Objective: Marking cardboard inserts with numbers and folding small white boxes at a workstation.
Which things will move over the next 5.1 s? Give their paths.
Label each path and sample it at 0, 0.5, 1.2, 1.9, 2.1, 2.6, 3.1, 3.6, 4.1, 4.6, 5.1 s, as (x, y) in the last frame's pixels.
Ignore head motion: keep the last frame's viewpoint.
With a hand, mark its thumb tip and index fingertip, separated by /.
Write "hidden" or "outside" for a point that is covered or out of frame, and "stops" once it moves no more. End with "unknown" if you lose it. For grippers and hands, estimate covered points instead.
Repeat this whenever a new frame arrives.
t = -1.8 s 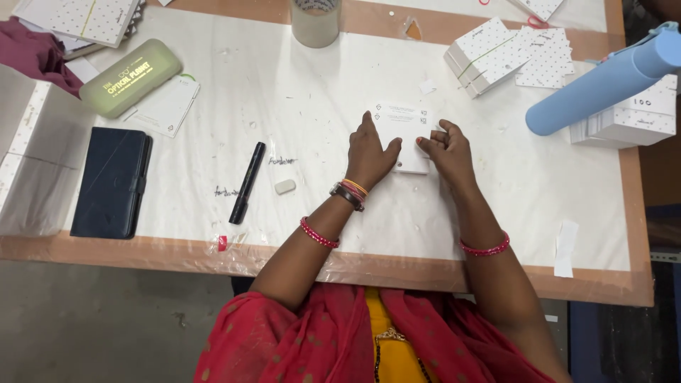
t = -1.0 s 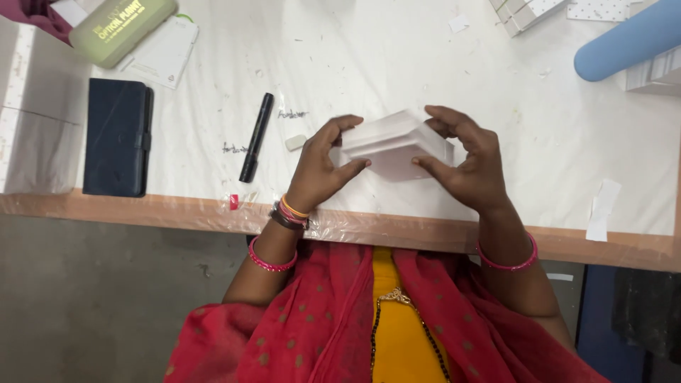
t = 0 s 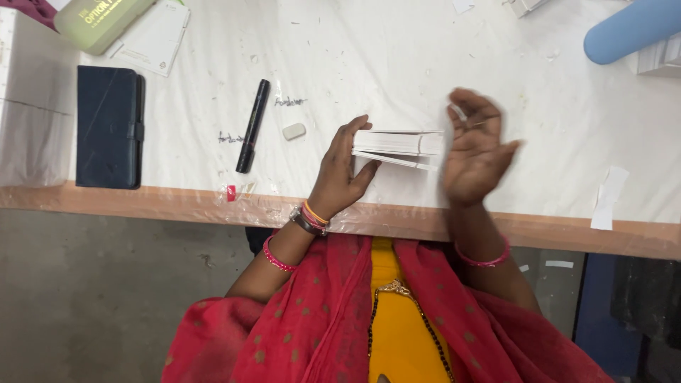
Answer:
stack of white dotted cards: (398, 149) (395, 147) (408, 140) (403, 137) (398, 113) (395, 130) (388, 131) (378, 141) (388, 136) (395, 137) (389, 134)
left hand: (377, 161)/(365, 116) (373, 155)/(361, 106) (381, 160)/(368, 130) (326, 144)/(317, 116) (321, 143)/(312, 113) (376, 147)/(361, 83) (376, 142)/(364, 80) (366, 148)/(363, 94) (375, 158)/(364, 110) (373, 161)/(380, 122) (372, 160)/(387, 129)
right hand: (517, 143)/(464, 100) (403, 161)/(420, 132) (420, 147)/(443, 115) (415, 137)/(425, 113) (415, 124)/(426, 91) (393, 147)/(403, 122) (393, 145)/(407, 120) (385, 151)/(384, 126) (392, 149)/(390, 118) (397, 144)/(397, 116) (399, 143)/(396, 115)

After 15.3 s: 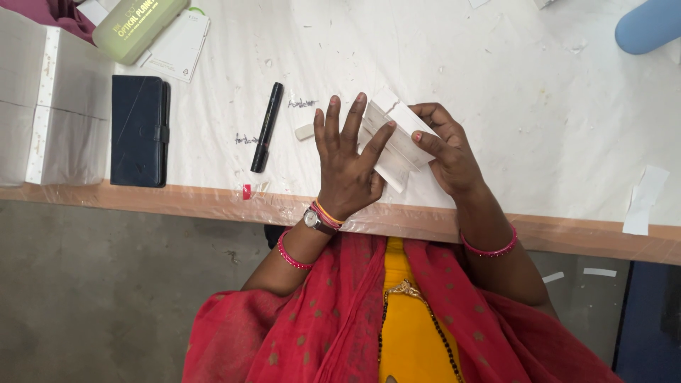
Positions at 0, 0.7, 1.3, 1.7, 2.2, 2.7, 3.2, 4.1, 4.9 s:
left hand: (372, 160)/(393, 122) (372, 157)/(391, 124) (376, 157)/(394, 123) (371, 158)/(391, 126) (375, 155)/(394, 121) (374, 157)/(397, 121) (374, 158)/(394, 119) (371, 156)/(377, 126) (394, 147)/(387, 87)
right hand: (417, 135)/(410, 112) (417, 134)/(409, 112) (417, 133)/(408, 112) (417, 133)/(408, 111) (416, 133)/(407, 112) (415, 132)/(407, 112) (414, 135)/(405, 115) (412, 133)/(406, 112) (406, 149)/(420, 122)

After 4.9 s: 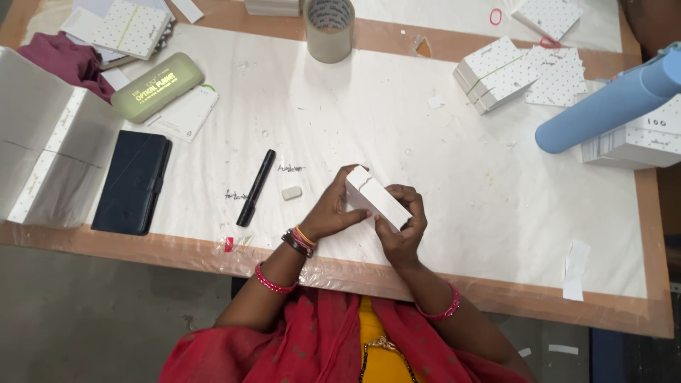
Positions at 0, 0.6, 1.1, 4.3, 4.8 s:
stack of white dotted cards: (377, 199) (382, 204) (384, 201) (392, 197) (391, 195)
right hand: (380, 219)/(391, 197) (389, 208)/(396, 199) (476, 261)/(484, 242) unknown

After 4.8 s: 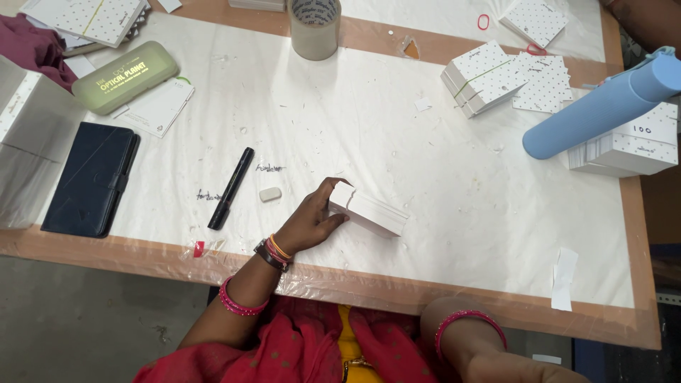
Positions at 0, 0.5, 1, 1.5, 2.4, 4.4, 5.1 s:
stack of white dotted cards: (368, 210) (369, 211) (368, 191) (354, 157) stops
left hand: (347, 218)/(350, 181) (348, 220)/(350, 183) (348, 201)/(343, 173) (335, 148)/(335, 119) (283, 76)/(271, 24) unknown

